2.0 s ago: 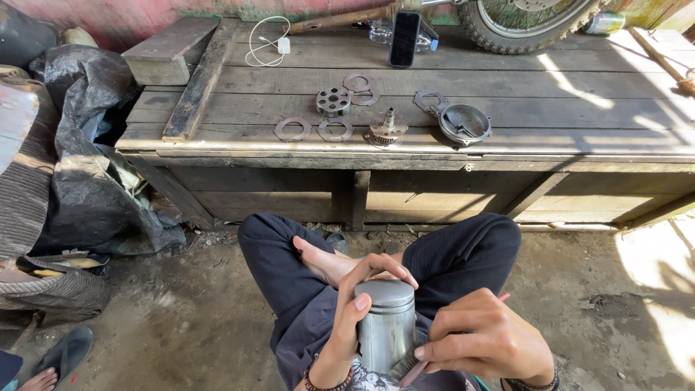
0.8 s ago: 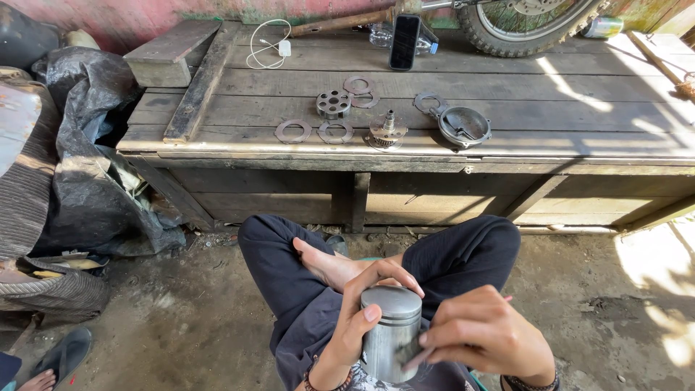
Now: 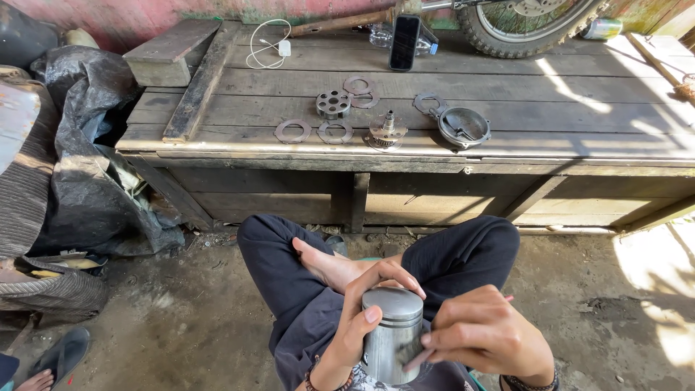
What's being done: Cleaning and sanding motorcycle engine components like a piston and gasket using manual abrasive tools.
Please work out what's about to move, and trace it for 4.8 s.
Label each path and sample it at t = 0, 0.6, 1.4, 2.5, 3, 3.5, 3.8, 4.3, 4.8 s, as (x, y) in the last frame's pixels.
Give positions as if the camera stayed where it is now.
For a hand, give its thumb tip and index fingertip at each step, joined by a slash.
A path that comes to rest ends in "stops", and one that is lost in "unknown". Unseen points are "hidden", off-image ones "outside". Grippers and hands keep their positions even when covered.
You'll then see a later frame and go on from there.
silver metal piston: (392, 333) (393, 332) (393, 330) (403, 318) (415, 317) (414, 319) (419, 309) (427, 322) (418, 326)
red-handled wire brush: (422, 354) (424, 362) (491, 306) (464, 314) (450, 291) (454, 315) (501, 297) (554, 305) (661, 292)
left hand: (380, 306)/(413, 290) (381, 307)/(414, 289) (376, 305)/(414, 291) (434, 342)/(412, 271) (447, 338)/(431, 283) (450, 342)/(425, 254) (454, 337)/(415, 229) (461, 351)/(415, 229) (445, 352)/(424, 241)
right hand: (430, 357)/(426, 343) (433, 364)/(425, 349) (490, 312)/(489, 300) (448, 290)/(493, 298) (438, 279)/(468, 260) (449, 268)/(488, 289) (484, 304)/(512, 288) (514, 233)/(557, 281) (621, 230)/(639, 291)

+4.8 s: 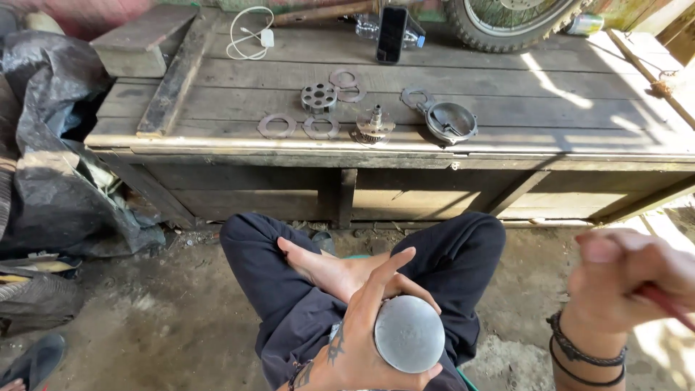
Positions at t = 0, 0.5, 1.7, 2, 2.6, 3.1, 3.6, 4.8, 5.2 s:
silver metal piston: (409, 335) (406, 321) (407, 323) (403, 319) (400, 318) (396, 320) (391, 324) (397, 325) (371, 324)
red-handled wire brush: (649, 293) (554, 290) (619, 294) (453, 290) (438, 276) (440, 281) (447, 277) (440, 347) (469, 368)
left hand: (438, 362)/(415, 245) (437, 349)/(408, 238) (437, 352)/(414, 249) (435, 346)/(409, 244) (429, 345)/(412, 254) (425, 347)/(414, 267) (418, 347)/(411, 268) (422, 325)/(424, 309) (363, 304)/(375, 294)
right hand: (611, 231)/(628, 293) (499, 266)/(503, 284) (546, 255)/(581, 287) (440, 254)/(476, 280) (431, 240)/(470, 262) (431, 249)/(467, 264) (433, 264)/(473, 272) (456, 338)/(452, 332) (497, 350)/(483, 341)

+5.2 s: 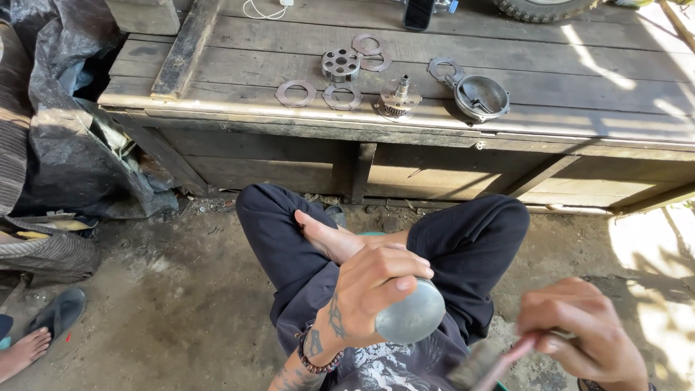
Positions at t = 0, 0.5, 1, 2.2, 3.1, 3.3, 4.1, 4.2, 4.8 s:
silver metal piston: (412, 310) (411, 311) (416, 315) (393, 201) (379, 213) (381, 206) (361, 211) stops
red-handled wire brush: (505, 358) (445, 345) (476, 319) (405, 190) (373, 205) (382, 193) (393, 193) (379, 197) (376, 208)
left hand: (401, 287)/(419, 280) (416, 282)/(426, 279) (437, 337)/(430, 269) (393, 186)/(373, 162) (530, 343)/(496, 328) (462, 238)/(460, 231) (347, 192)/(370, 191) (348, 193)/(372, 192) (356, 196)/(371, 198)
right hand: (540, 343)/(520, 331) (480, 331)/(489, 330) (513, 309)/(497, 297) (384, 220)/(393, 208) (374, 225)/(386, 208) (375, 214)/(389, 205) (399, 198)/(383, 201) (391, 206)/(382, 200) (380, 210)/(388, 227)

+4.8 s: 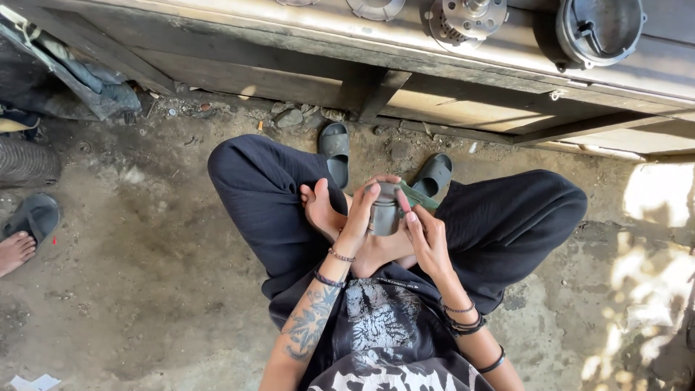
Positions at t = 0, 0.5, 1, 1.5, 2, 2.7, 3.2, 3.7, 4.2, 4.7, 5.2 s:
silver metal piston: (384, 210) (387, 216) (396, 224) (399, 233) (400, 249) (402, 252) (405, 251) (421, 255) (425, 254) (423, 250) (429, 249)
red-handled wire brush: (404, 204) (411, 229) (424, 240) (450, 255) (444, 278) (436, 279) (442, 283) (470, 272) (461, 281) (477, 242) (468, 270)
left hand: (380, 185)/(397, 184) (380, 196)/(401, 185) (379, 207)/(409, 187) (381, 211)/(410, 196) (378, 220)/(422, 209) (392, 235)/(418, 208) (396, 231)/(416, 203) (421, 235)/(433, 200) (422, 227)/(439, 201) (419, 228)/(435, 194) (431, 228)/(444, 194)
right hand: (409, 213)/(415, 232) (417, 236)/(423, 265) (435, 243)/(435, 259) (461, 255)/(444, 263) (458, 276)/(451, 270) (441, 287)/(450, 271) (446, 292)/(443, 272) (477, 283)/(473, 262) (467, 291)/(470, 269) (480, 252)/(483, 236) (472, 284)/(476, 260)

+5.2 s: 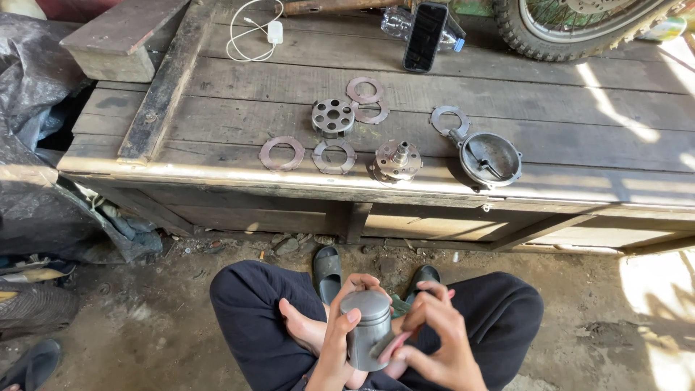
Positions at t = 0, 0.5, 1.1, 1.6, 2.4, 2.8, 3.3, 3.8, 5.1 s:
silver metal piston: (367, 329) (364, 331) (366, 331) (366, 332) (369, 369) outside outside outside outside
red-handled wire brush: (397, 343) (404, 328) (399, 344) (407, 325) (413, 364) outside outside outside outside
left hand: (360, 309)/(378, 287) (356, 312)/(372, 289) (358, 313)/(375, 290) (358, 314)/(376, 291) (361, 352)/(379, 319) outside outside outside outside
right hand: (395, 352)/(409, 338) (401, 337)/(416, 324) (391, 351)/(409, 337) (403, 339)/(416, 319) (414, 375)/(429, 353) outside outside (419, 359)/(388, 341) (418, 317)/(423, 329)

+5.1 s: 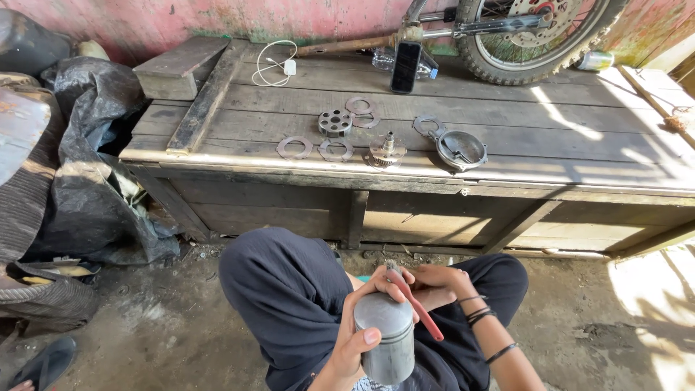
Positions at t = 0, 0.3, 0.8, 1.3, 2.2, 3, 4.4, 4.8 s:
silver metal piston: (386, 336) (388, 335) (389, 336) (387, 342) (396, 327) (399, 342) (401, 340) (408, 344)
red-handled wire brush: (412, 299) (413, 298) (410, 298) (429, 288) (436, 341) (436, 363) (438, 351) (440, 352)
left hand: (378, 333)/(403, 305) (381, 332)/(406, 305) (386, 333)/(404, 307) (381, 333)/(407, 297) (400, 330)/(401, 277) (407, 343)/(408, 292) (406, 339)/(412, 287) (417, 351)/(420, 299)
right hand: (408, 277)/(413, 290) (411, 262)/(422, 282) (430, 308)/(416, 303) (432, 294)/(430, 301) (435, 354)/(445, 326) (435, 374)/(444, 342) (438, 364)/(445, 328) (442, 369)/(448, 335)

